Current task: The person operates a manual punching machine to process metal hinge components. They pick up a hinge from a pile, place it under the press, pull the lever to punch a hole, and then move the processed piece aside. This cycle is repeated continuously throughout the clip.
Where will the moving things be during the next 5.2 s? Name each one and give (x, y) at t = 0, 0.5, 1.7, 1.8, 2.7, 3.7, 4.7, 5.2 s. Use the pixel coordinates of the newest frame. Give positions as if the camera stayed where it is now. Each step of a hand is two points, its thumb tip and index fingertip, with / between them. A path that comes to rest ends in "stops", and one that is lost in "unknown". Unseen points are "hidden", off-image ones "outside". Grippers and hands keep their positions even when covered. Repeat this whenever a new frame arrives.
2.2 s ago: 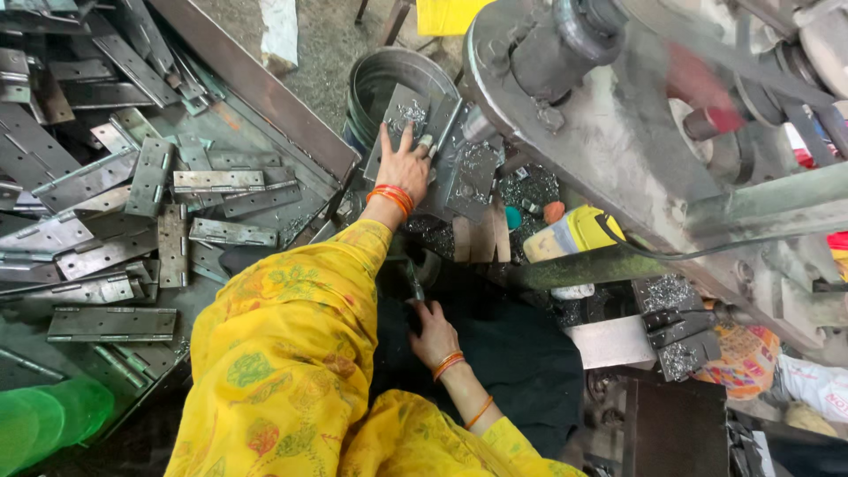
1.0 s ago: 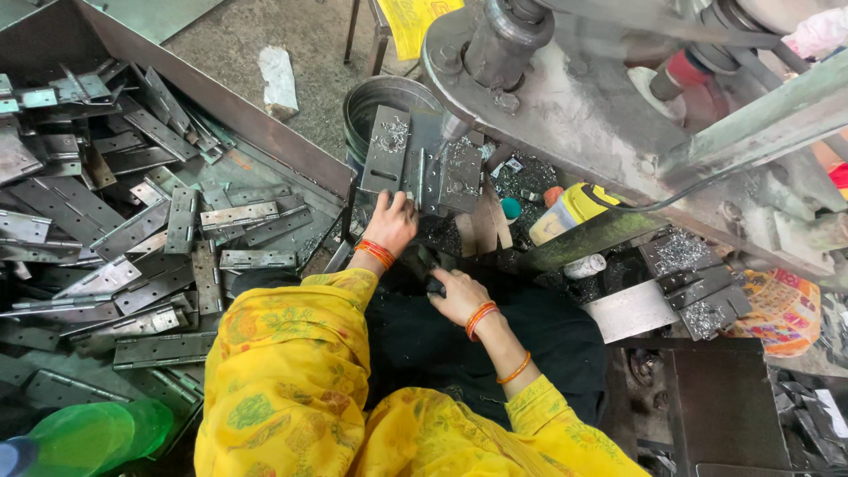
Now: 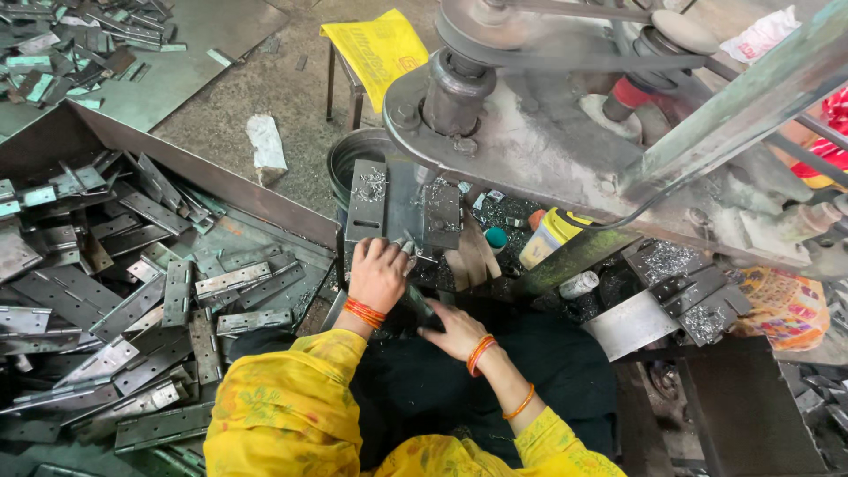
steel butt hinge: (401, 249) (429, 247) (403, 227) (402, 229) (404, 224) (405, 221) (404, 213) (403, 208)
left hand: (402, 266)/(404, 251) (398, 242)/(398, 229) (401, 265)/(396, 232) (404, 266)/(393, 235) (394, 264)/(394, 248) (398, 262)/(397, 247) (402, 243)/(398, 232) (399, 242)/(398, 231)
right hand: (422, 332)/(426, 297) (447, 258)/(453, 244) (424, 359)/(424, 329) (423, 358)/(421, 327) (428, 347)/(423, 322) (433, 350)/(429, 322) (428, 364)/(421, 336) (426, 347)/(423, 322)

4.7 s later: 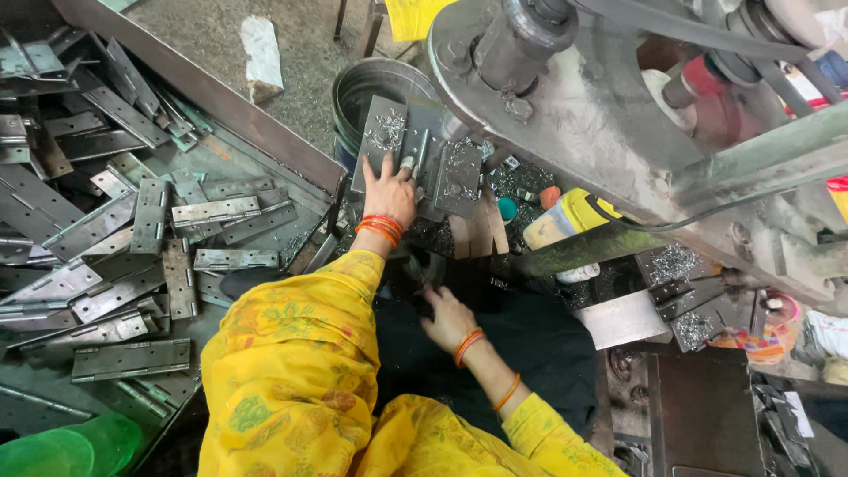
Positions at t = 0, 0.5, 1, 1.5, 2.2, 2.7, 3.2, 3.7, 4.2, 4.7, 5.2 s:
steel butt hinge: (420, 158) (421, 152) (428, 139) (426, 136) (431, 116) (423, 124) stops
steel butt hinge: hidden hidden hidden hidden hidden hidden hidden hidden hidden (76, 235) (326, 163)
machine lever with black knob: (419, 276) (421, 269) (420, 280) (422, 267) (421, 273) (414, 244) (409, 247) (412, 248) stops
left hand: (415, 192)/(411, 179) (412, 190)/(411, 177) (422, 179)/(417, 167) (418, 180)/(414, 159) (422, 177)/(413, 157) (250, 296)/(232, 280) (201, 359)/(203, 328) (207, 315)/(216, 288) (111, 251)/(106, 242) (89, 244)/(92, 220) (297, 156)/(272, 123)
right hand: (424, 323)/(420, 294) (425, 307)/(425, 281) (423, 322)/(420, 297) (430, 296)/(427, 272) (422, 312)/(420, 289) (434, 272)/(434, 249) (428, 277)/(428, 254) (429, 279)/(429, 257) (428, 287)/(428, 267) (423, 290)/(423, 270) (421, 289)/(421, 267)

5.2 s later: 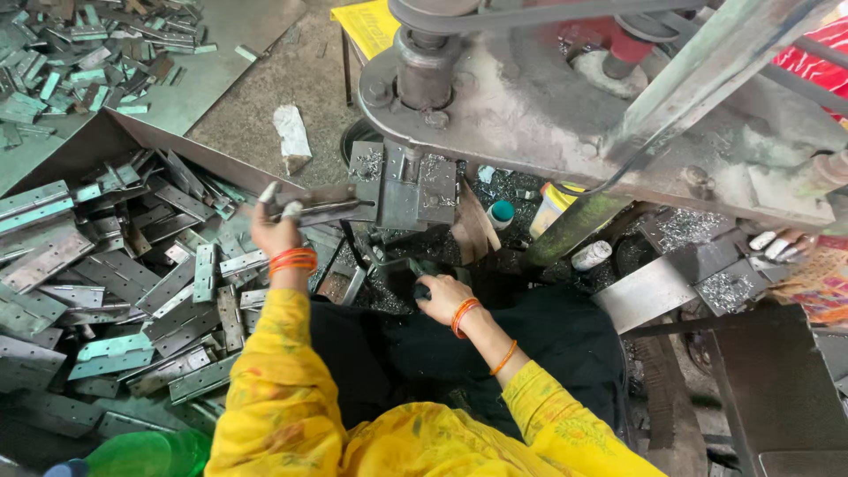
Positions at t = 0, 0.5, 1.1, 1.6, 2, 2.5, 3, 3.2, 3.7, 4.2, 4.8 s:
steel butt hinge: (322, 205) (389, 199) (399, 191) (400, 195) (396, 197) (400, 196) (402, 191) (402, 192) (401, 187) stops
machine lever with black knob: (412, 268) (409, 262) (415, 271) (419, 282) (417, 280) (416, 288) (420, 282) (416, 270) (417, 285) stops
left hand: (297, 205)/(273, 183) (380, 238)/(375, 212) (395, 230)/(391, 212) (400, 232)/(393, 219) (399, 234)/(392, 218) (394, 232)/(394, 212) (393, 225)/(393, 208) (392, 222)/(392, 204) (394, 216)/(392, 208) (399, 215)/(396, 208) (400, 213)/(398, 203)
right hand: (419, 301)/(420, 282) (415, 297)/(415, 280) (417, 308)/(419, 286) (423, 322)/(423, 297) (421, 321)/(420, 293) (425, 335)/(423, 302) (423, 327)/(421, 298) (420, 308)/(421, 286) (425, 326)/(421, 301) (422, 312)/(426, 288) (424, 325)/(422, 296)

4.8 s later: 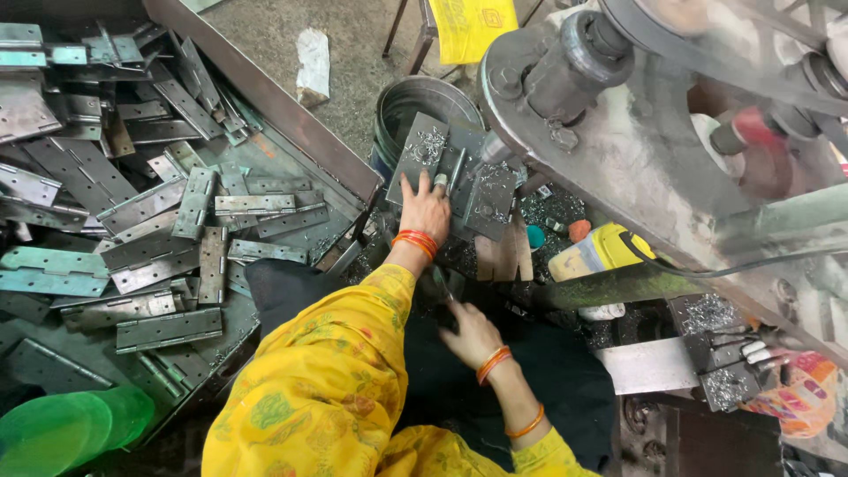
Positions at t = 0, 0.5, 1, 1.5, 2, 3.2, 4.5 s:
steel butt hinge: (456, 174) (465, 162) (469, 164) (475, 160) (470, 170) (475, 220) (460, 195)
machine lever with black knob: (441, 288) (437, 304) (446, 279) (443, 303) (451, 284) (463, 284) (446, 289)
left hand: (444, 205)/(442, 192) (453, 194)/(450, 185) (451, 204)/(451, 183) (459, 194)/(453, 177) (451, 209)/(443, 199) (446, 227)/(454, 209) (435, 234)/(443, 205)
right hand: (440, 332)/(443, 300) (431, 348)/(437, 318) (445, 315)/(453, 289) (435, 350)/(440, 322) (448, 327)/(453, 299) (469, 289)/(479, 265) (442, 341)/(447, 309)

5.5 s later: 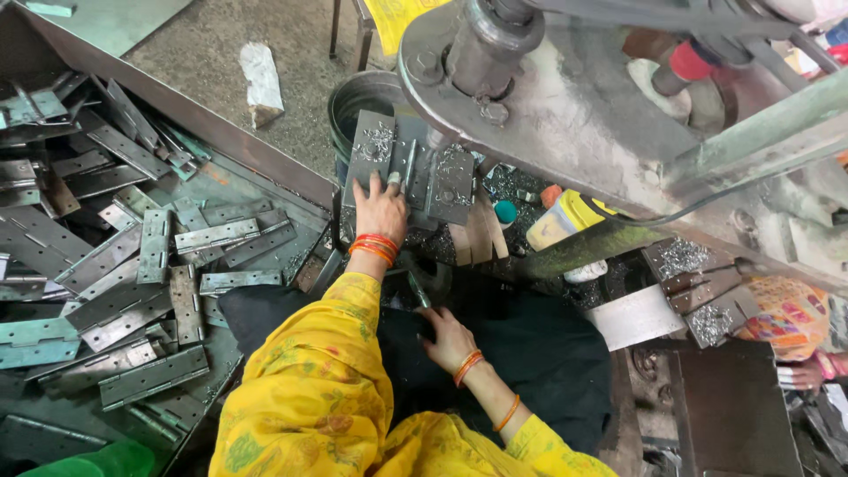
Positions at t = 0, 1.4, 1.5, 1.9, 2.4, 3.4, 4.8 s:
steel butt hinge: (409, 168) (415, 149) (421, 147) (410, 149) (410, 149) (410, 149) hidden
brownish steel hinge: (186, 306) (186, 306) (186, 306) (186, 306) (186, 306) (176, 298) (410, 186)
machine lever with black knob: (419, 291) (419, 304) (422, 304) (416, 280) (402, 274) (415, 271) (417, 301)
left hand: (402, 207)/(399, 196) (409, 195)/(402, 180) (412, 194)/(405, 183) (368, 201)/(357, 178) (208, 319)/(196, 304) (200, 301)/(149, 292) (399, 235)/(414, 203)
right hand: (421, 340)/(419, 310) (418, 348)/(419, 317) (421, 346)/(424, 318) (430, 308)/(432, 285) (427, 298)/(427, 279) (423, 309)/(423, 288) (421, 350)/(419, 313)

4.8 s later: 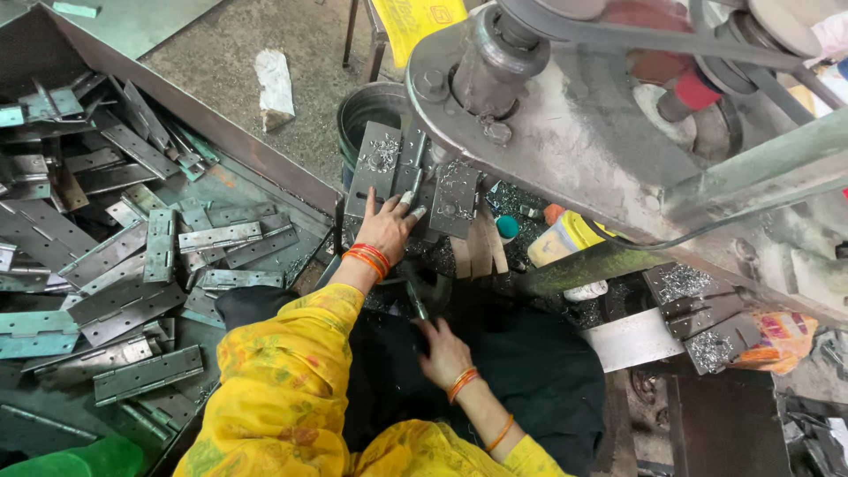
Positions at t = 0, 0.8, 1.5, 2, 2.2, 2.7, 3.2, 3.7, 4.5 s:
brownish steel hinge: (416, 189) (412, 175) (414, 173) (416, 168) (421, 163) (417, 160) (424, 149) (411, 157) (416, 212)
machine lever with black knob: (417, 303) (415, 290) (420, 293) (420, 283) (420, 288) (417, 290) (420, 303) (414, 289) (419, 282)
left hand: (403, 237)/(420, 206) (407, 208)/(402, 198) (408, 206)/(404, 195) (412, 202)/(411, 187) (418, 195)/(416, 186) (414, 200)/(412, 179) (419, 186)/(417, 169) (410, 200)/(403, 187) (409, 232)/(409, 217)
right hand: (418, 353)/(419, 316) (421, 335)/(424, 305) (421, 336)/(422, 304) (423, 322)/(427, 290) (426, 327)/(429, 297) (419, 332)/(419, 302) (418, 346)/(420, 315) (420, 331)/(424, 302) (419, 320)/(428, 274)

